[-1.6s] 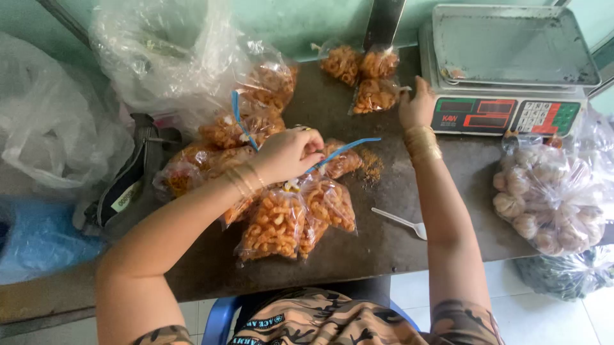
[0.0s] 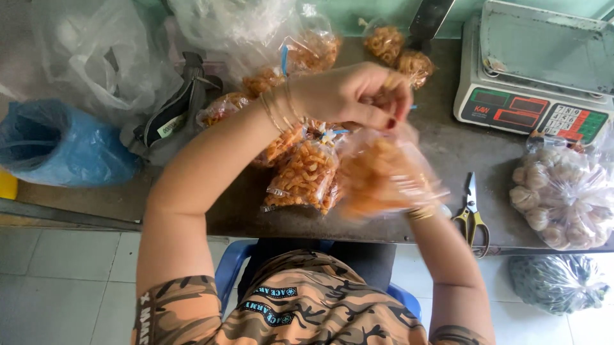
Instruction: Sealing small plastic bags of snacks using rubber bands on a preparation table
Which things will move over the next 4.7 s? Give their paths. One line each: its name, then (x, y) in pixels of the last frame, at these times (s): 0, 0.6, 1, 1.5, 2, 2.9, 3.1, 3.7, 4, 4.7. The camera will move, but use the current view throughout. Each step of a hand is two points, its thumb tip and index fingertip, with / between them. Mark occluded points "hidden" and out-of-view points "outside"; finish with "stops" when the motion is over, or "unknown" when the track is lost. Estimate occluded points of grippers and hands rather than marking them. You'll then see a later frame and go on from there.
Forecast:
bunch of snack bags on a blue string: (297, 153) (297, 153) (297, 153) (297, 153) (302, 148) (285, 140) (292, 140) (299, 143) (297, 146) (330, 133)
small bag of orange snacks: (384, 174) (349, 133) (377, 83) (368, 111) (360, 133) (360, 133) (356, 131) (355, 142) (359, 137) hidden
left hand: (393, 123)/(399, 118) (385, 123)/(393, 89) (374, 74)/(380, 78) (367, 107)/(359, 107) (350, 99)/(348, 98) (213, 126)/(212, 127) (212, 126)/(212, 130) (209, 132)/(209, 136) (220, 116)/(216, 113) (354, 116)/(356, 110)
right hand: (399, 125)/(393, 125) (383, 124)/(378, 120) (407, 108)/(405, 117) (387, 124)/(387, 124) (358, 111)/(362, 109) (362, 127)/(365, 109) (346, 135)/(346, 120) (336, 146)/(334, 136) (332, 146)/(330, 137) (370, 127)/(359, 121)

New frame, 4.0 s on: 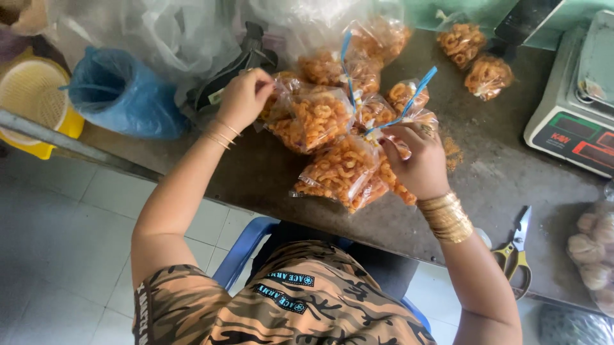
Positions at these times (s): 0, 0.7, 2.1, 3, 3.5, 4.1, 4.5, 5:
bunch of snack bags on a blue string: (350, 132) (378, 128) (352, 139) (352, 139) (352, 139) (352, 139) (360, 127) (362, 126)
small bag of orange snacks: (413, 134) hidden hidden hidden hidden (420, 130) (420, 130) (426, 133)
small bag of orange snacks: (488, 77) (488, 77) (455, 100) (407, 143) (387, 113) (411, 63) (397, 65) (399, 80)
left hand: (275, 88)/(272, 84) (412, 111)/(416, 105) (480, 90)/(494, 93) (437, 126)/(455, 102) (423, 95)/(441, 68) (423, 45)/(416, 48) (389, 61)/(382, 70) (347, 42)/(345, 48)
right hand: (382, 139)/(382, 129) (428, 126)/(417, 118) (533, 120)/(470, 69) (469, 135)/(450, 117) (416, 109)/(435, 108) (444, 75)/(428, 62) (436, 78)/(432, 79) (427, 56)/(422, 61)

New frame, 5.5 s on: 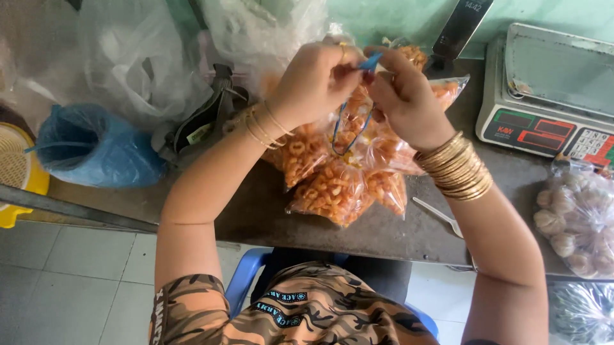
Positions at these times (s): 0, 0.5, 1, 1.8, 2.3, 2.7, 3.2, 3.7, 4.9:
bunch of snack bags on a blue string: (350, 153) (351, 161) (363, 167) (369, 143) (356, 108) (363, 100) stops
small bag of orange snacks: (411, 58) (411, 58) hidden hidden hidden (418, 54) (403, 111) (380, 195) (395, 198)
left hand: (362, 73)/(360, 81) (355, 94)/(360, 93) (381, 119)/(374, 121) (362, 105)/(375, 93) (347, 74)/(342, 81) (225, 114)/(225, 109) (229, 130)/(234, 126) (251, 130)/(250, 135) (362, 196)/(361, 191)
right hand: (368, 82)/(365, 81) (360, 106)/(364, 119) (380, 54)/(389, 85) (378, 22)/(375, 43) (448, 71)/(446, 62) (411, 74)/(423, 40) (421, 75)/(435, 58) (381, 207)/(390, 183) (384, 220)/(377, 198)

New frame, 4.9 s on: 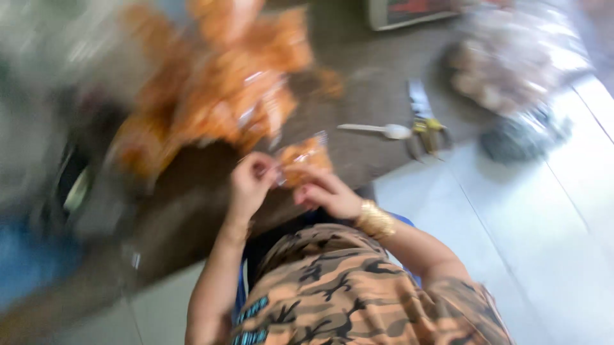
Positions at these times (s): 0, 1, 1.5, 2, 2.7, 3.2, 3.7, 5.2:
bunch of snack bags on a blue string: (225, 72) (225, 72) (225, 72) (225, 72) (225, 72) (225, 72) (206, 90) (247, 104)
small bag of orange snacks: (305, 160) (271, 223) (280, 212) (300, 207) (249, 154) (246, 183) (183, 13) hidden
left hand: (278, 172)/(273, 168) (262, 195)/(255, 184) (268, 193)/(256, 179) (257, 191)/(234, 182) (246, 177)/(239, 167) (249, 172)/(238, 140) (127, 81)/(128, 76) (157, 24)/(171, 42)
right hand: (303, 191)/(288, 169) (301, 167)/(295, 178) (281, 205)/(280, 199) (292, 189)/(282, 179) (275, 168)/(258, 162) (248, 159)/(245, 165) (183, 24)/(154, 23) (127, 19)/(118, 15)

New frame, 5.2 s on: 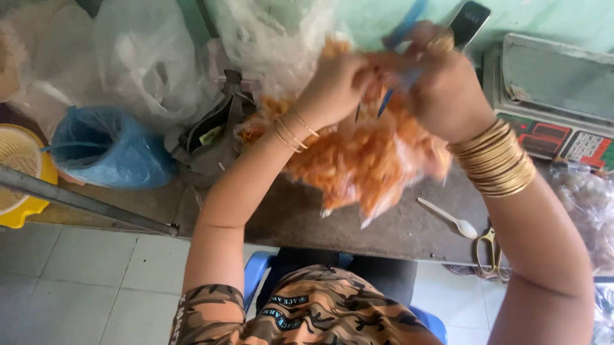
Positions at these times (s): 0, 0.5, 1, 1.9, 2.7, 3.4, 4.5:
bunch of snack bags on a blue string: (365, 149) (355, 191) (361, 186) (359, 178) (346, 177) (359, 195) (361, 194)
left hand: (369, 73)/(370, 86) (371, 126)/(365, 145) (367, 161)/(366, 157) (342, 165)/(328, 168) (275, 158)/(274, 172) (277, 110)/(276, 126) (376, 150)/(397, 139)
right hand: (385, 66)/(374, 61) (365, 145)/(385, 152) (372, 144)/(355, 146) (385, 131)/(381, 141) (407, 126)/(396, 129) (467, 130)/(462, 125) (411, 133)/(406, 155)

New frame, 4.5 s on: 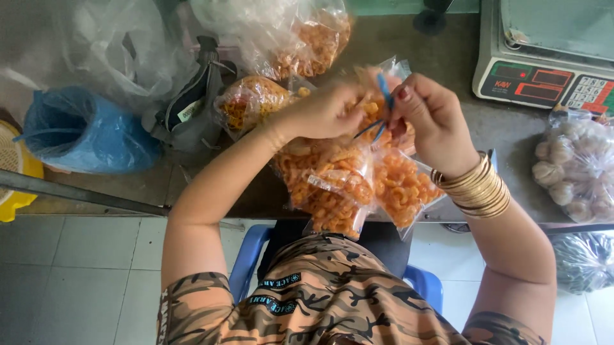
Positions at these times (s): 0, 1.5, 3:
left hand: (365, 115)/(386, 100) (347, 106)/(344, 102) (334, 125)/(335, 117)
right hand: (400, 91)/(397, 117) (355, 118)/(356, 113) (349, 118)/(345, 113)

